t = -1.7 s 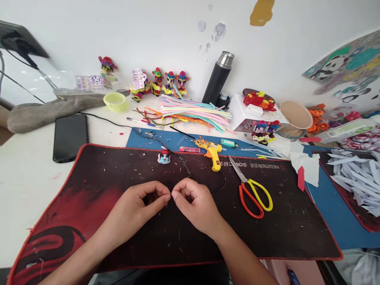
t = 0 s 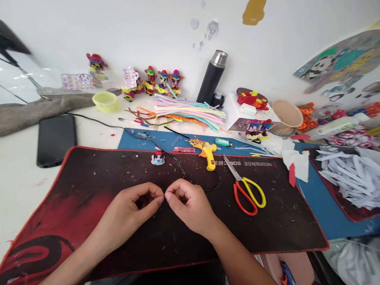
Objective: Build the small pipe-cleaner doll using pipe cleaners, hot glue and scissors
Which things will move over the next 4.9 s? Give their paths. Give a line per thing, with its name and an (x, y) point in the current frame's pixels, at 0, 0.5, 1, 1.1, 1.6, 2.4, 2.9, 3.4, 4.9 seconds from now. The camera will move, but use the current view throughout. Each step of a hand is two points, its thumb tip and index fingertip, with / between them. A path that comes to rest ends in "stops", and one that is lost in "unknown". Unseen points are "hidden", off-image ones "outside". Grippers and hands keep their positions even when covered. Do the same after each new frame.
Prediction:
yellow hot glue gun: (207, 151) (207, 151) (206, 150) (206, 149) (212, 154) (209, 167) (207, 156) (201, 153) (183, 170)
tiny black pipe-cleaner piece: (164, 196) hidden hidden hidden hidden hidden hidden hidden (147, 159)
left hand: (164, 196)/(161, 203) (162, 195)/(154, 199) (156, 190)/(151, 197) (156, 190)/(150, 197) (161, 193)/(156, 202) (209, 207)/(202, 215) (201, 189)/(197, 199) (189, 177)/(184, 191) (148, 157)/(146, 165)
right hand: (165, 195)/(166, 199) (191, 176)/(190, 179) (201, 159)/(211, 160) (202, 157)/(210, 160) (213, 158)/(218, 166) (204, 179)/(203, 183) (196, 168)/(186, 168) (189, 166)/(182, 158) (174, 173)/(171, 188)

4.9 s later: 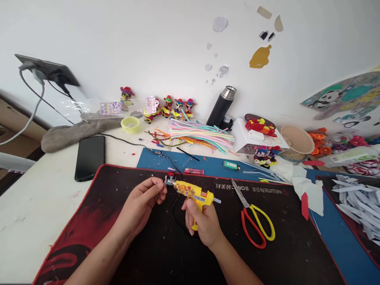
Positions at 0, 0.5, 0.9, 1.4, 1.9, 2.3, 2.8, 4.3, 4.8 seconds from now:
yellow hot glue gun: (195, 196) (195, 198) (195, 198) (195, 198) (194, 198) (194, 198) (194, 198) (221, 190) (222, 187)
left hand: (167, 182)/(163, 187) (170, 184)/(167, 190) (170, 184)/(167, 190) (170, 184)/(167, 190) (169, 184)/(166, 190) (169, 184)/(165, 189) (170, 184)/(165, 190) (136, 178)/(132, 183) (150, 186)/(147, 191)
right hand: (188, 198)/(182, 211) (188, 200)/(184, 215) (187, 201)/(183, 216) (187, 200)/(185, 218) (187, 200)/(185, 217) (186, 201)/(183, 217) (185, 201)/(181, 217) (215, 193)/(205, 192) (217, 189)/(219, 189)

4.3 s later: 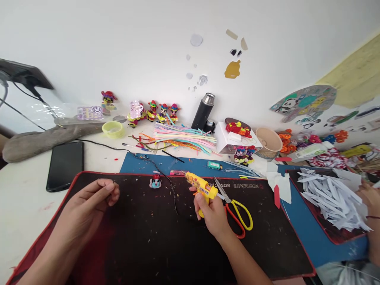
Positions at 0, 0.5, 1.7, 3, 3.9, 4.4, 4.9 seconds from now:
yellow hot glue gun: (202, 188) (205, 185) (192, 192) stops
small light-blue doll with red hat: (156, 182) (156, 182) (156, 182) (148, 192) (150, 197) stops
left hand: (117, 182)/(113, 188) (133, 190)/(130, 195) unknown
right hand: (196, 191)/(189, 191) (201, 188)/(203, 188) (161, 196)/(165, 177) (149, 201)/(150, 186) (150, 206)/(153, 188) stops

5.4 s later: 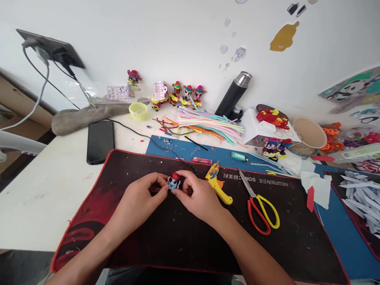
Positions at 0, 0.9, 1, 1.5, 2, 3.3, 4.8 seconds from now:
left hand: (168, 186)/(166, 190) (168, 187)/(167, 190) (168, 186)/(168, 190) (166, 185)/(166, 187) (172, 182)/(174, 180) (174, 186)/(173, 181) (171, 183)/(171, 183)

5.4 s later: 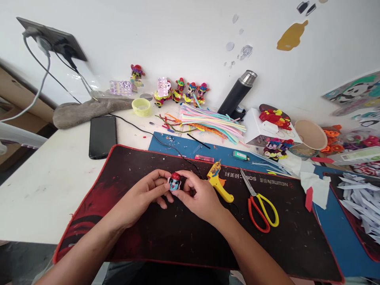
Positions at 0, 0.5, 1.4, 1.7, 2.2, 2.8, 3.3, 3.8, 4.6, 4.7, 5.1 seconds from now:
small light-blue doll with red hat: (175, 182) (174, 182) (174, 183) (172, 183) (170, 183) (172, 176) (170, 171) stops
tiny black pipe-cleaner piece: hidden hidden hidden hidden hidden hidden hidden hidden (188, 190) (187, 191) (181, 194)
left hand: (175, 183)/(174, 180) (175, 181)/(173, 179) (172, 179)/(173, 179) (169, 194)/(173, 171) (167, 189)/(174, 173) (169, 179)/(173, 168) (169, 176)/(168, 165) (182, 185)/(181, 188) (188, 189)/(183, 198) (190, 193)/(184, 203) (186, 196)/(182, 204)
right hand: (174, 191)/(175, 174) (174, 192)/(174, 174) (175, 192)/(174, 175) (174, 192)/(173, 174) (172, 192)/(171, 173) (184, 198)/(180, 195) (203, 191)/(198, 192) (203, 191)/(196, 191) (193, 193)/(187, 192) (191, 192)/(186, 191) (184, 194)/(180, 195)

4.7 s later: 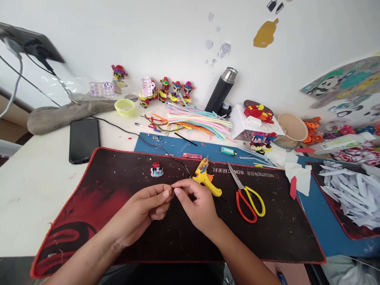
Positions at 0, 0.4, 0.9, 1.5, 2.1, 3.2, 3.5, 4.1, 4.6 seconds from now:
tiny black pipe-cleaner piece: (172, 188) (166, 193) (166, 191) (166, 190) (166, 191) (167, 193) (165, 191) stops
left hand: (174, 190)/(169, 200) (170, 193)/(168, 202) (170, 191)/(169, 198) (169, 189)/(167, 198) (167, 190)/(166, 202) (170, 192)/(166, 202) (168, 190)/(164, 201) (163, 189)/(161, 199) (160, 190)/(162, 190)
right hand: (176, 189)/(172, 189) (169, 192)/(166, 193) (168, 191)/(168, 194) (167, 190)/(168, 192) (168, 191)/(168, 194) stops

